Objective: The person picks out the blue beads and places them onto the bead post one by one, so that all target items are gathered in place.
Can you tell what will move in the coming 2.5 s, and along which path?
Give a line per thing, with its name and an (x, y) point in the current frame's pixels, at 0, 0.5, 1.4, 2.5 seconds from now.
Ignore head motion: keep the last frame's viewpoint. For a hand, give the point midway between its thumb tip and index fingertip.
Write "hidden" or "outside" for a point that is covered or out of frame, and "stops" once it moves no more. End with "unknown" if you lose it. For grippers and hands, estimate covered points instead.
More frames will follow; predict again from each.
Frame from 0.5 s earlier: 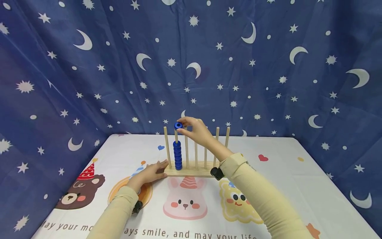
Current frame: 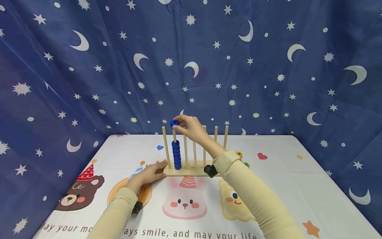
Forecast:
blue bead: (174, 124) (174, 124) (175, 139) (175, 139)
left hand: (166, 168) (166, 168) (166, 168) (157, 164)
right hand: (173, 125) (172, 124) (177, 119) (192, 125)

